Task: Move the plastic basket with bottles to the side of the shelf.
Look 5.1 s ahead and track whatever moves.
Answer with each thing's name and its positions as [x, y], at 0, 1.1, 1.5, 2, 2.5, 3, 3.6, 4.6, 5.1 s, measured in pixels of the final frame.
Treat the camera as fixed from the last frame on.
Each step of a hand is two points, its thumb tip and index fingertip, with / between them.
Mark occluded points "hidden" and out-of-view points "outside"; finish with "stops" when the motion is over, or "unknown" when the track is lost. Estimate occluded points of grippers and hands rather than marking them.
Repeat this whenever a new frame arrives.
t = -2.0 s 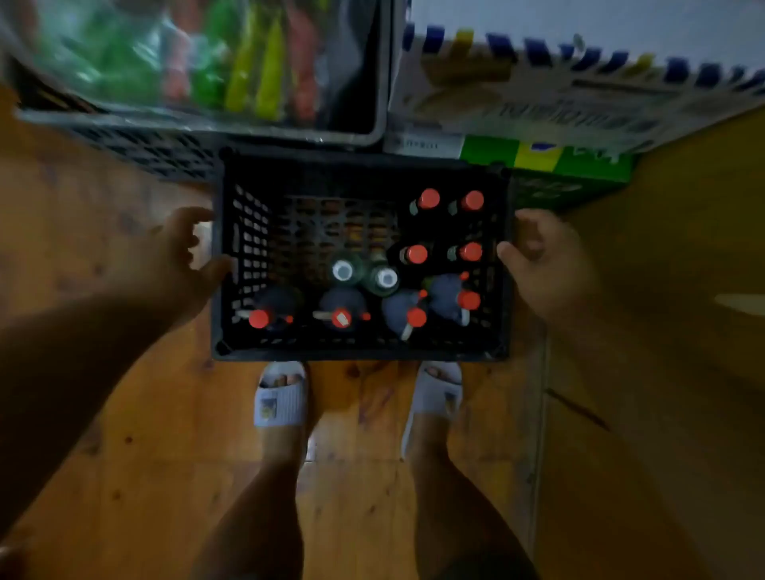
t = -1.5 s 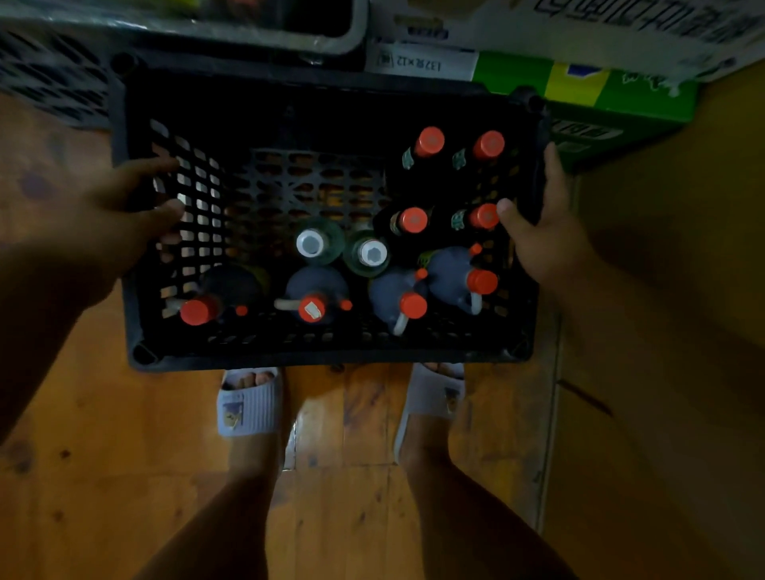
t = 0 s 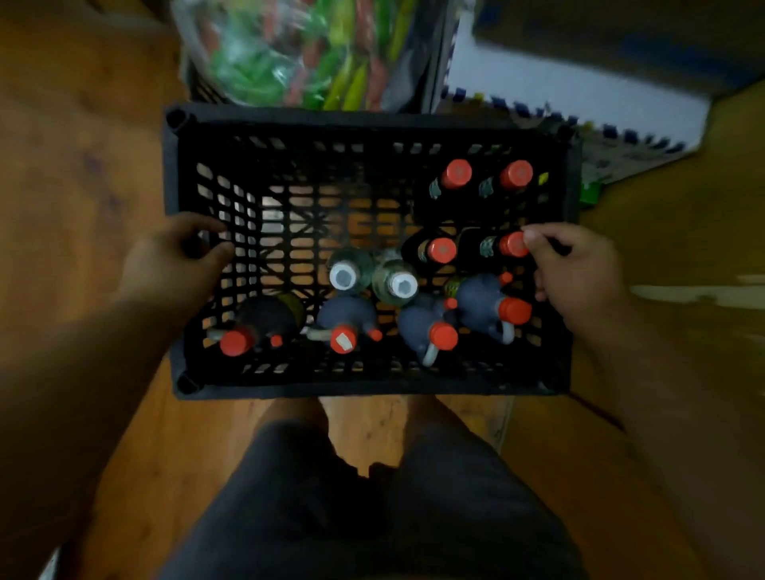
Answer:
black plastic basket: [371, 254] outside outside outside outside outside outside outside outside
large red-capped soy sauce jug: [263, 323] outside outside outside outside outside outside outside outside
large red-capped soy sauce jug: [347, 321] outside outside outside outside outside outside outside outside
large red-capped soy sauce jug: [427, 323] outside outside outside outside outside outside outside outside
large red-capped soy sauce jug: [486, 301] outside outside outside outside outside outside outside outside
clear white-capped glass bottle: [350, 270] outside outside outside outside outside outside outside outside
clear white-capped glass bottle: [393, 279] outside outside outside outside outside outside outside outside
left hand: [233, 240]/[229, 224] outside outside outside outside outside outside outside outside
right hand: [531, 228]/[522, 230] outside outside outside outside outside outside outside outside

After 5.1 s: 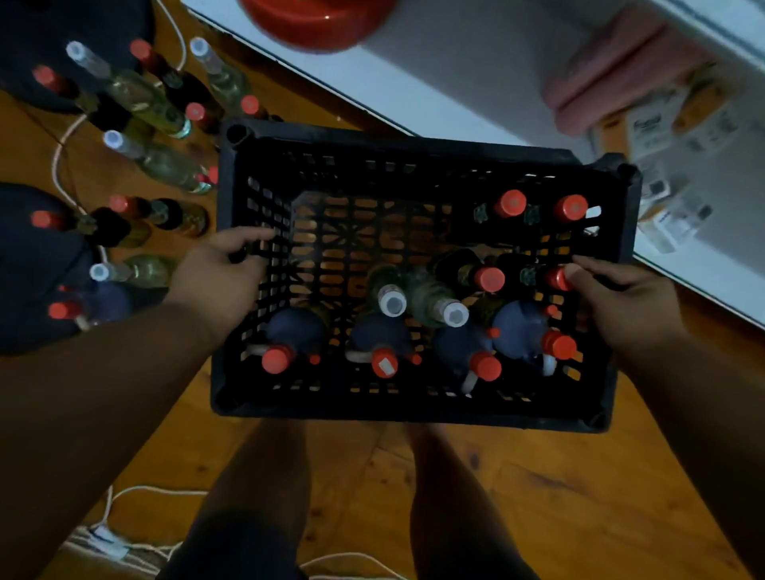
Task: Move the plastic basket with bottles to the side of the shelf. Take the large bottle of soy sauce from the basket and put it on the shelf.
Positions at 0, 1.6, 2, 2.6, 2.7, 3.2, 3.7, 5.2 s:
black plastic basket: [421, 277] [413, 246] stops
large red-capped soy sauce jug: [295, 335] [317, 288] [317, 288] [320, 290] [322, 288] [323, 294] [315, 462] hidden
large red-capped soy sauce jug: [380, 338] [379, 297] [379, 297] [372, 294] [370, 293] [382, 301] [528, 405] hidden
large red-capped soy sauce jug: [464, 346] [446, 305] stops
large red-capped soy sauce jug: [522, 331] [489, 302] stops
clear white-capped glass bottle: [388, 289] [390, 262] stops
clear white-capped glass bottle: [435, 303] [422, 277] stops
left hand: [257, 251]/[280, 231] [335, 322]/[331, 298] [353, 312]/[344, 297] [306, 318]/[303, 286] [302, 314]/[304, 289] [317, 318]/[309, 291] [315, 394]/[239, 387] unknown
right hand: [572, 262]/[575, 251] [412, 326]/[421, 308] [391, 316]/[396, 301] [363, 326]/[364, 337] [356, 333]/[363, 344] [383, 346]/[398, 325] [615, 452]/[601, 417] unknown

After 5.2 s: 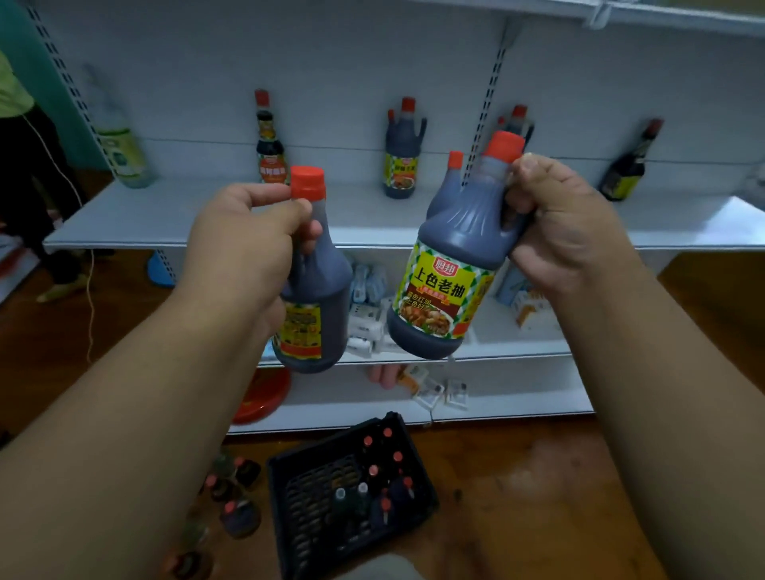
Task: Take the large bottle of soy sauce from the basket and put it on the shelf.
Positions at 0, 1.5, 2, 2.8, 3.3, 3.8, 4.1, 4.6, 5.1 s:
large red-capped soy sauce jug: [313, 299] [616, 179] [629, 164] [582, 163] [564, 153] [560, 150] [558, 149] [572, 147] [590, 153]
large red-capped soy sauce jug: [454, 265] [657, 177] [643, 171] [613, 168] [598, 162] [590, 158] [591, 158] [595, 157] [627, 153]
left hand: [303, 203]/[298, 189] [599, 152]/[594, 144] [615, 146]/[602, 140] [588, 187]/[548, 167] [575, 175]/[532, 166] [567, 175]/[529, 164] [564, 175]/[528, 164] [570, 181]/[535, 170] [592, 207]/[564, 187]
right hand: [509, 164]/[514, 173] [660, 131]/[674, 147] [646, 128]/[664, 145] [601, 181]/[612, 160] [588, 177]/[598, 159] [580, 177]/[591, 161] [579, 176]/[591, 160] [580, 176]/[591, 163] [604, 197]/[617, 177]

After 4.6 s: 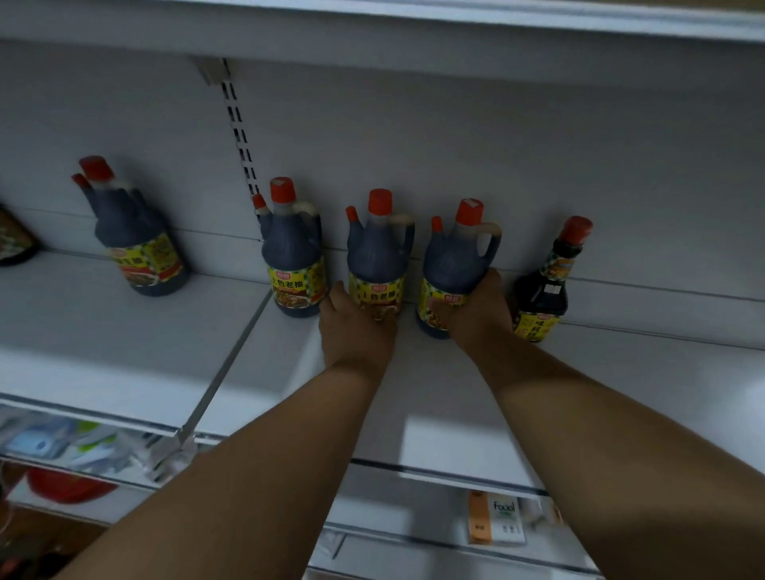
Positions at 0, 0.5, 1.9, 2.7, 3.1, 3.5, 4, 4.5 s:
left hand: [396, 313]/[338, 284] [340, 406]/[301, 352] outside outside unknown
right hand: [430, 302]/[467, 276] [371, 390]/[431, 343] outside outside outside outside outside outside

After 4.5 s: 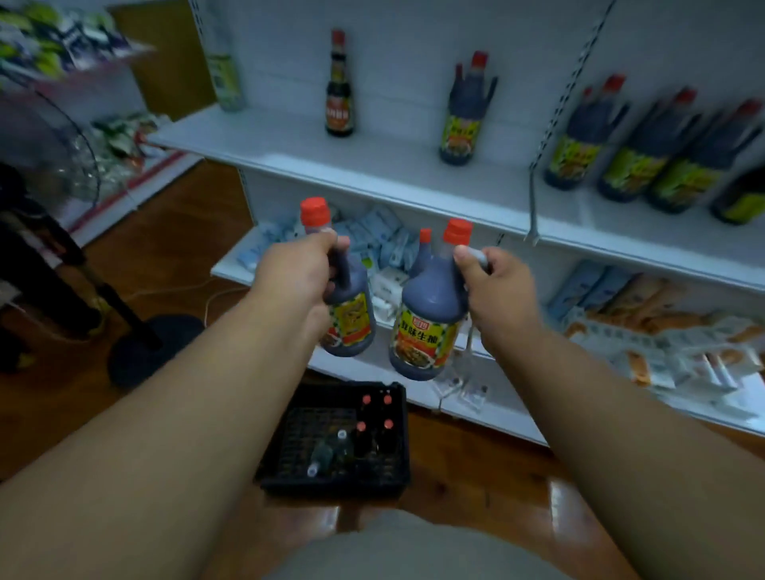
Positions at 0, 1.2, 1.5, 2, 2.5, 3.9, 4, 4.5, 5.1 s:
large red-capped soy sauce jug: [343, 297] [470, 162] [488, 153] [482, 130] [469, 137] [465, 132] stops
large red-capped soy sauce jug: [430, 309] [533, 177] [525, 170] [522, 166] [516, 155] [516, 132] stops
left hand: [344, 237]/[351, 244] [472, 102]/[467, 109] [484, 113]/[494, 110] [490, 109]/[500, 113] [478, 163]/[462, 125] [480, 157]/[446, 133] [481, 155]/[444, 130] [465, 156]/[444, 141] [463, 160]/[438, 139]
right hand: [457, 245]/[467, 280] [556, 108]/[567, 129] [544, 116]/[559, 131] [549, 124]/[554, 133] [501, 159]/[528, 141] [496, 131]/[531, 135] [499, 149]/[513, 152] [461, 146]/[472, 143] [459, 146]/[472, 147]

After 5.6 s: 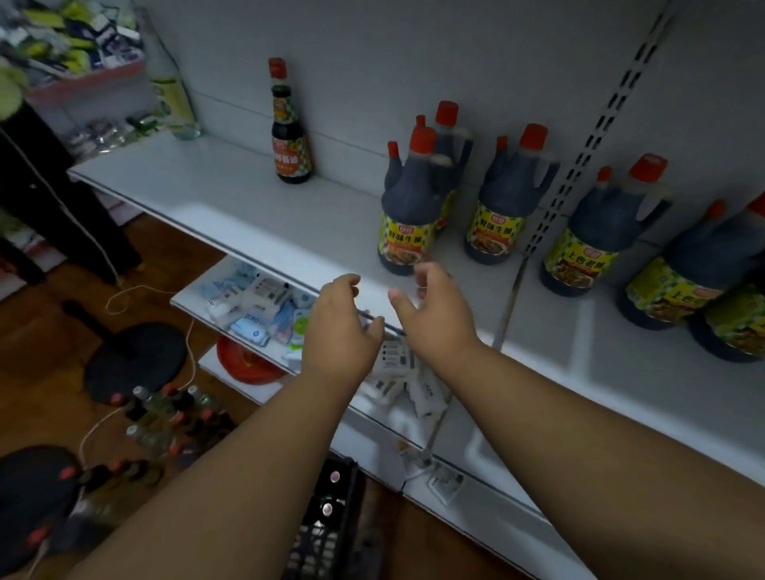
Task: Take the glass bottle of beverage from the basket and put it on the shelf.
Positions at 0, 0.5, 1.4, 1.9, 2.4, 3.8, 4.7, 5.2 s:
clear white-capped glass bottle: hidden hidden [211, 524] [248, 522] [224, 512] outside outside [51, 118]
clear white-capped glass bottle: hidden [271, 518] [271, 518] [268, 514] [253, 506] outside [43, 186] [108, 125]
left hand: [381, 315]/[354, 272] [293, 476]/[278, 425] [204, 540]/[205, 513] [239, 546]/[230, 524] [212, 526]/[212, 496] outside outside [78, 39]/[49, 47]
right hand: [391, 287]/[412, 267] [300, 434]/[313, 384] [233, 530]/[249, 504] [262, 522]/[275, 500] [255, 503]/[263, 494] outside [43, 84]/[62, 110] [113, 44]/[122, 66]

